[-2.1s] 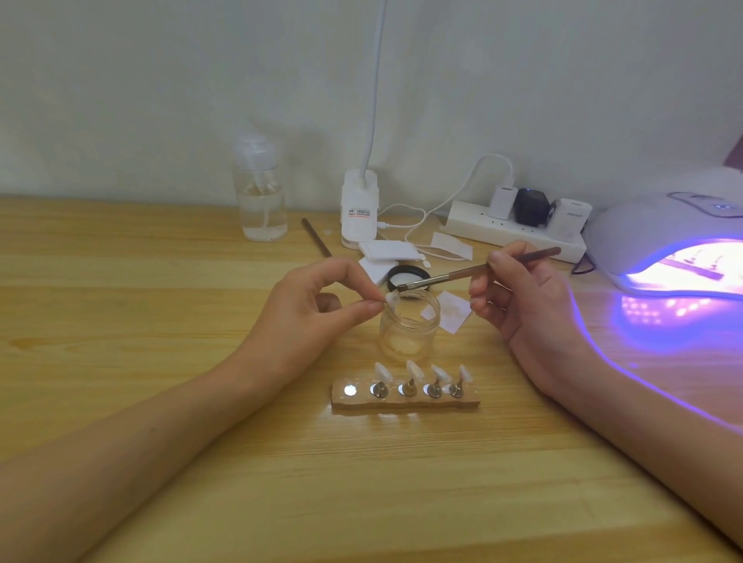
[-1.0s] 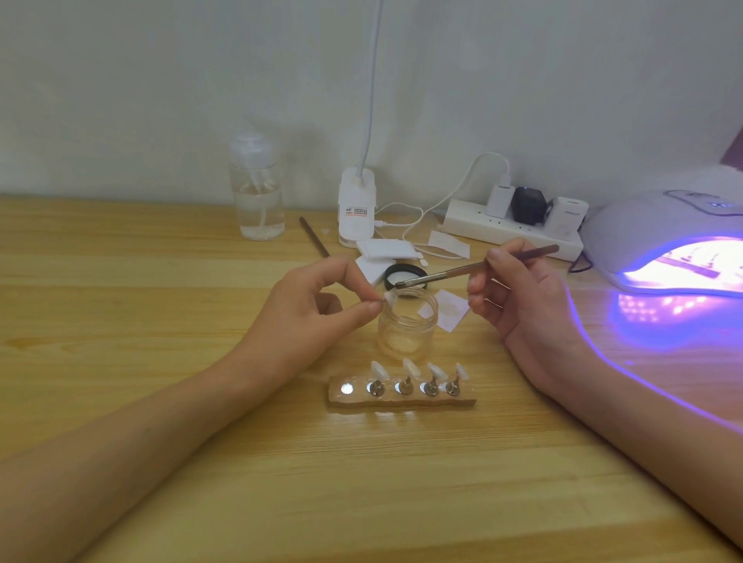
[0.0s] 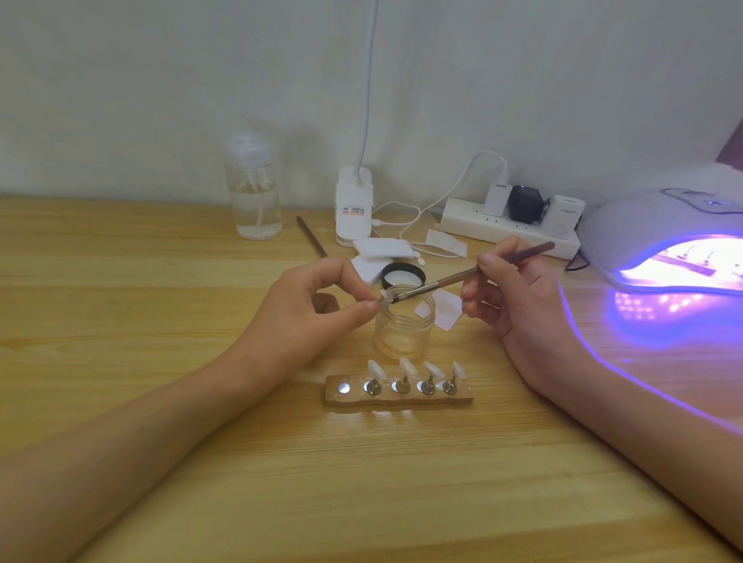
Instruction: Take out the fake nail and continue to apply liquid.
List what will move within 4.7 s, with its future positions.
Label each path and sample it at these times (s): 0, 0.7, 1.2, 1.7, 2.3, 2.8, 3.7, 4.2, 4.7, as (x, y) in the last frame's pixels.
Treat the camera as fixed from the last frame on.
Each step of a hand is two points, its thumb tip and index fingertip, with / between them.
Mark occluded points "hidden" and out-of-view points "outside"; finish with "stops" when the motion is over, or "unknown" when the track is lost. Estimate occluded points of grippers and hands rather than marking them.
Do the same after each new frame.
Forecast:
brown-handled nail brush: (472, 273) (471, 273) (465, 263) (451, 253) (475, 250) (465, 267) stops
fake nail on metal holder: (384, 298) (384, 299) (359, 270) (361, 267) (351, 265) (365, 292) (372, 292) stops
left hand: (385, 304)/(371, 307) (384, 304)/(371, 307) (352, 275)/(355, 278) (357, 271)/(361, 274) (360, 278)/(346, 272) (359, 299)/(358, 298) (364, 306)/(361, 305) stops
right hand: (479, 252)/(487, 265) (476, 253)/(487, 268) (461, 249)/(471, 259) (441, 242)/(450, 251) (478, 228)/(490, 242) (476, 247)/(482, 256) (466, 248)/(468, 262) (472, 244)/(476, 259) (469, 247)/(475, 262)

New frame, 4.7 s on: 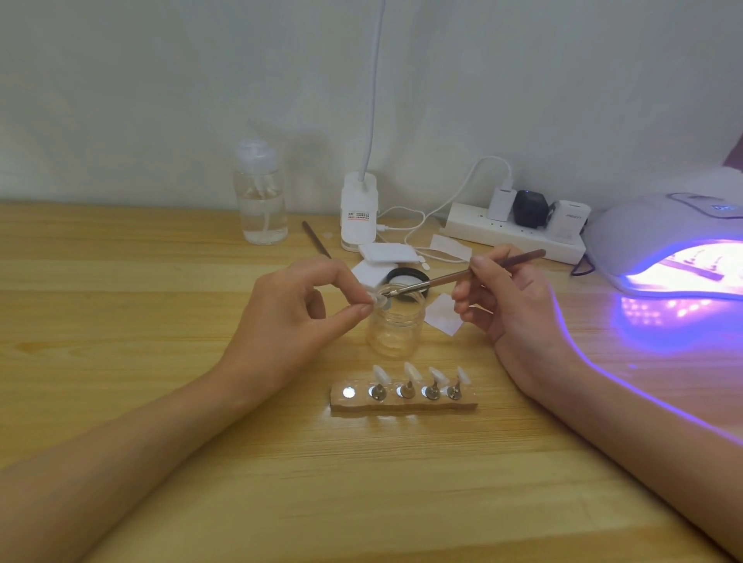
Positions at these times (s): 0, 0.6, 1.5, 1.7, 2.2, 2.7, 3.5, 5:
brown-handled nail brush: (464, 274) (465, 273) (468, 271) (465, 273) (467, 269) (480, 272) (458, 273) (458, 271)

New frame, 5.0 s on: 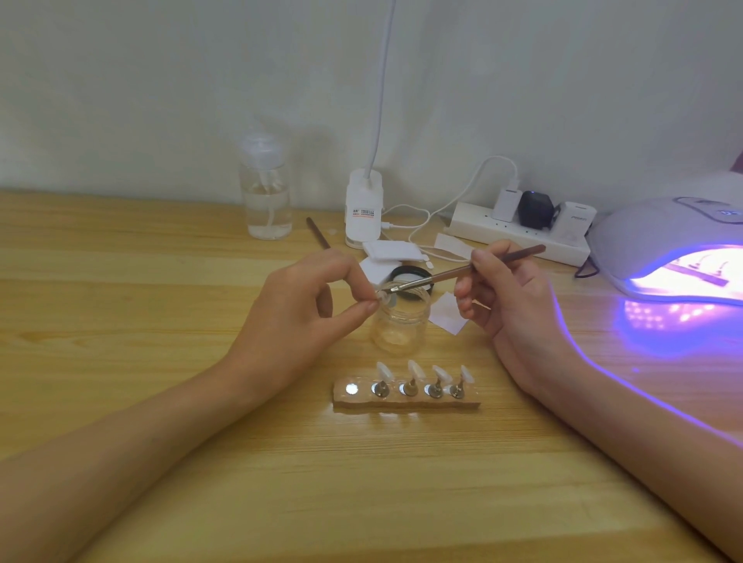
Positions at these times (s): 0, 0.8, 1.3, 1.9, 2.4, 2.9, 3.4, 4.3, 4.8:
brown-handled nail brush: (463, 270) (472, 267) (467, 270) (468, 268) (478, 270) (473, 268) (489, 271) stops
fake nail on metal holder: (381, 295) (383, 293) (382, 296) (381, 295) (382, 296) (381, 294) (383, 294) (350, 375) (347, 378)
left hand: (374, 308)/(366, 307) (374, 308)/(366, 307) (375, 308)/(365, 309) (377, 308)/(363, 310) (375, 308)/(365, 310) (375, 308)/(365, 310) (374, 305)/(368, 306) (355, 390)/(359, 378) (380, 392)/(383, 367)
right hand: (472, 249)/(478, 262) (481, 248)/(488, 260) (475, 248)/(481, 262) (483, 247)/(486, 259) (486, 248)/(490, 262) (484, 248)/(489, 259) (497, 252)/(503, 265) stops

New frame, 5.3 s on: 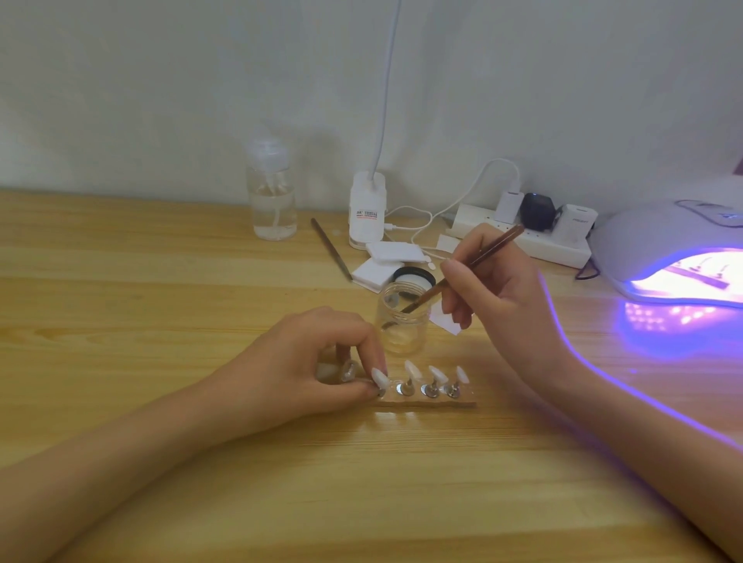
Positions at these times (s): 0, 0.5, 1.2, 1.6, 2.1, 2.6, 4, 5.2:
brown-handled nail brush: (457, 274) (472, 264) (474, 270) stops
fake nail on metal holder: (380, 382) (366, 301) (383, 293) stops
left hand: (384, 395)/(377, 389) (378, 312)/(361, 309) (376, 302)/(374, 297) (376, 302)/(371, 301) (380, 304)/(369, 302) (376, 304)/(370, 302) stops
right hand: (445, 259)/(454, 273) (477, 242)/(484, 255) (491, 252)/(486, 261) (485, 253)/(484, 263) (481, 254)/(482, 266) (486, 251)/(484, 264) stops

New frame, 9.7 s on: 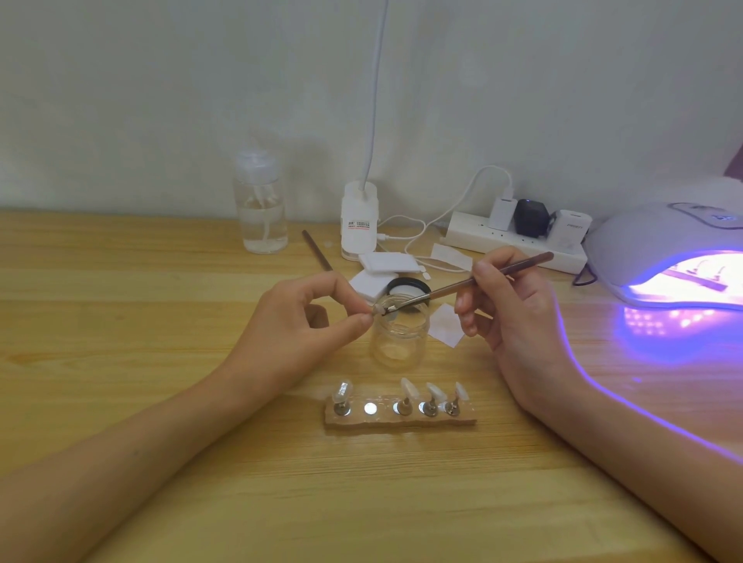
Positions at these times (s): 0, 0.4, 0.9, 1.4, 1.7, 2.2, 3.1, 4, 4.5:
brown-handled nail brush: (468, 283) (461, 281) (468, 281) (462, 281) (463, 282) (470, 277) (502, 280) (529, 283) (525, 280)
left hand: (370, 319)/(358, 322) (369, 319)/(363, 320) (369, 319)/(366, 317) (370, 319)/(367, 317) (369, 320)/(365, 318) (370, 319)/(367, 318) (370, 321)/(364, 319) (367, 314)/(363, 312) (383, 317)/(375, 309)
right hand: (474, 261)/(475, 277) (476, 258)/(474, 273) (482, 261)/(480, 272) (477, 259)/(474, 273) (475, 258)/(472, 273) (478, 256)/(481, 270) (506, 257)/(516, 273) (534, 269)/(545, 277) (530, 264)/(540, 277)

